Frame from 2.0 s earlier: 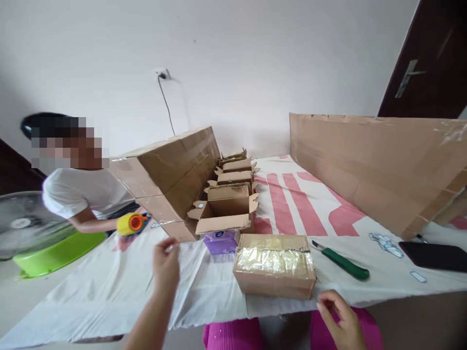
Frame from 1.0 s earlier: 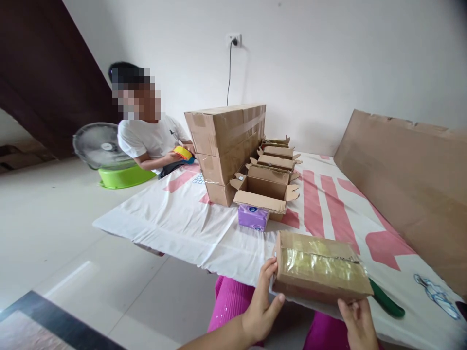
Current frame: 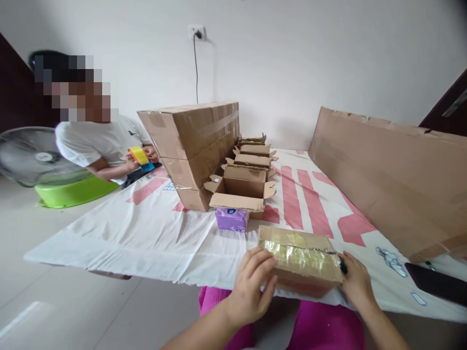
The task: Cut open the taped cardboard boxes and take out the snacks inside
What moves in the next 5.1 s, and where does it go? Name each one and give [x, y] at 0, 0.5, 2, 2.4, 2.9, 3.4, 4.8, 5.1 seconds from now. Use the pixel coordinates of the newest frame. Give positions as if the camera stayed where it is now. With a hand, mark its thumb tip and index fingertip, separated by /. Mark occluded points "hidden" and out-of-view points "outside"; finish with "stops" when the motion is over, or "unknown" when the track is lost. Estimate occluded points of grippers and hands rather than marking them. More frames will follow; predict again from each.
cardboard box with yellowish tape: [299, 261] [298, 262] [298, 262] [298, 261] [300, 258] [300, 272] [302, 265] [308, 265]
green utility knife: [343, 265] [357, 238] [332, 250] [337, 253] [341, 247] hidden hidden hidden
left hand: [272, 277]/[279, 263] [277, 279]/[289, 270] [276, 280]/[287, 269] [287, 274]/[287, 262] [292, 265]/[289, 241] [274, 289]/[286, 283] [238, 241]/[239, 237] [259, 257]/[256, 251]
right hand: [337, 265]/[337, 255] [359, 245]/[354, 232] [349, 256]/[320, 249] [375, 262]/[336, 249] [355, 255]/[341, 240] [335, 254]/[328, 251] [330, 280]/[335, 270] [337, 280]/[339, 267]

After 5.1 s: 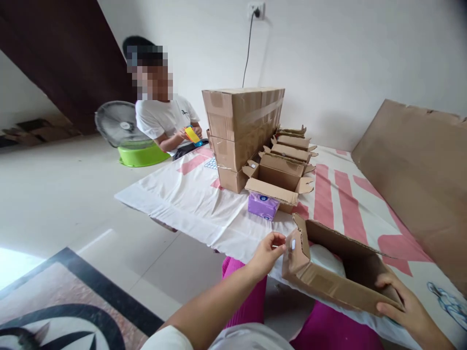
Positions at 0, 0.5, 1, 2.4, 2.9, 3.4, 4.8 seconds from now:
cardboard box with yellowish tape: [339, 272] [339, 272] [338, 271] [329, 274] [333, 275] [333, 275] [340, 279]
pink and turquoise wipes pack: [325, 262] [325, 262] [325, 262] [325, 262] [325, 262] [325, 262] [315, 268]
left hand: [289, 248]/[285, 242] [296, 255]/[288, 245] [294, 254]/[287, 246] [229, 185]/[226, 183] [219, 182]/[214, 180] unknown
right hand: [374, 299]/[377, 287] [372, 299]/[370, 280] [372, 301]/[369, 278] [365, 304]/[357, 271] [362, 301]/[356, 270] [361, 299]/[356, 269] [339, 285]/[326, 261]

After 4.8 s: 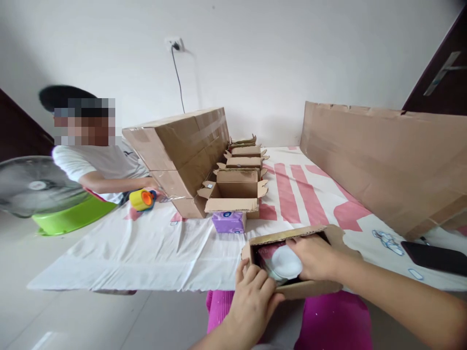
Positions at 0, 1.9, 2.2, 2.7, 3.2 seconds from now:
cardboard box with yellowish tape: [293, 264] [234, 250] stops
pink and turquoise wipes pack: [282, 262] hidden [333, 263] [321, 271] [318, 286]
left hand: [282, 292]/[275, 295] [224, 266]/[232, 236] [287, 276]/[286, 233] [299, 289]/[289, 232] outside/[289, 247]

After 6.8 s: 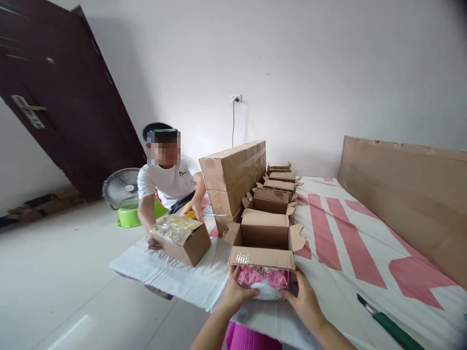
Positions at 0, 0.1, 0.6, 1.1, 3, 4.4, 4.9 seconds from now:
cardboard box with yellowish tape: [264, 241] [264, 238] [266, 221] stops
green utility knife: [391, 327] [391, 327] [391, 327] [391, 327] [391, 327] [350, 301] [314, 301]
pink and turquoise wipes pack: [263, 281] [264, 278] [269, 254] [273, 257] stops
taped cardboard box with corrugated top: [181, 238] [181, 238] [181, 238] [181, 238] [338, 311] [322, 297] [319, 294]
left hand: [257, 293]/[248, 265] [258, 289]/[248, 262] [264, 260]/[254, 242] [237, 260]/[230, 249] [288, 311]/[281, 279] [327, 344]/[339, 325] [327, 344]/[337, 327]
right hand: [284, 288]/[287, 271] [285, 285]/[288, 272] [289, 289]/[287, 279] [288, 289]/[287, 284] [374, 339]/[376, 326] [369, 316]/[348, 291] [334, 311]/[316, 294]

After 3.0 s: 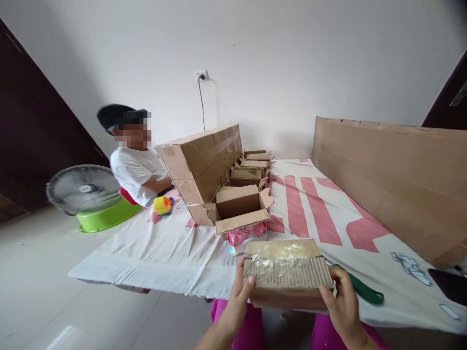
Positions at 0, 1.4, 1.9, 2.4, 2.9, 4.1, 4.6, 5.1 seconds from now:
green utility knife: [358, 284] [300, 260] [272, 266] [269, 266] [274, 268] [276, 268] [295, 274] [298, 268]
taped cardboard box with corrugated top: [287, 272] [274, 264] [272, 262] [274, 262] stops
left hand: [254, 281]/[252, 256] [286, 299]/[296, 283] [286, 299]/[294, 284] [286, 297]/[294, 284] [287, 297]/[293, 283] [285, 295]/[294, 285] [286, 296]/[296, 281] [286, 296]/[296, 281]
right hand: [323, 286]/[326, 277] [317, 270]/[303, 254] [291, 272]/[278, 262] [297, 272]/[278, 263] [303, 276]/[283, 264] [302, 279]/[281, 266] [325, 286]/[300, 269] [323, 280]/[300, 266]

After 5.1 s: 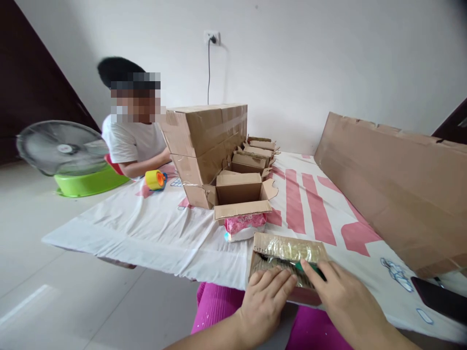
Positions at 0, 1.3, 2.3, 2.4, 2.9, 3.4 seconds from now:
green utility knife: [305, 266] [368, 280] hidden hidden hidden hidden
taped cardboard box with corrugated top: [289, 262] [300, 265] [294, 274] [295, 271] [297, 271] [293, 266]
left hand: [285, 291]/[297, 278] [282, 270]/[285, 259] [285, 277]/[282, 275] [286, 277]/[275, 267] [256, 255]/[255, 254] [274, 304]/[261, 235]
right hand: [327, 281]/[304, 264] [370, 285]/[363, 272] [308, 271]/[305, 273] [312, 267]/[314, 266] [341, 266]/[327, 250] [313, 294]/[314, 239]

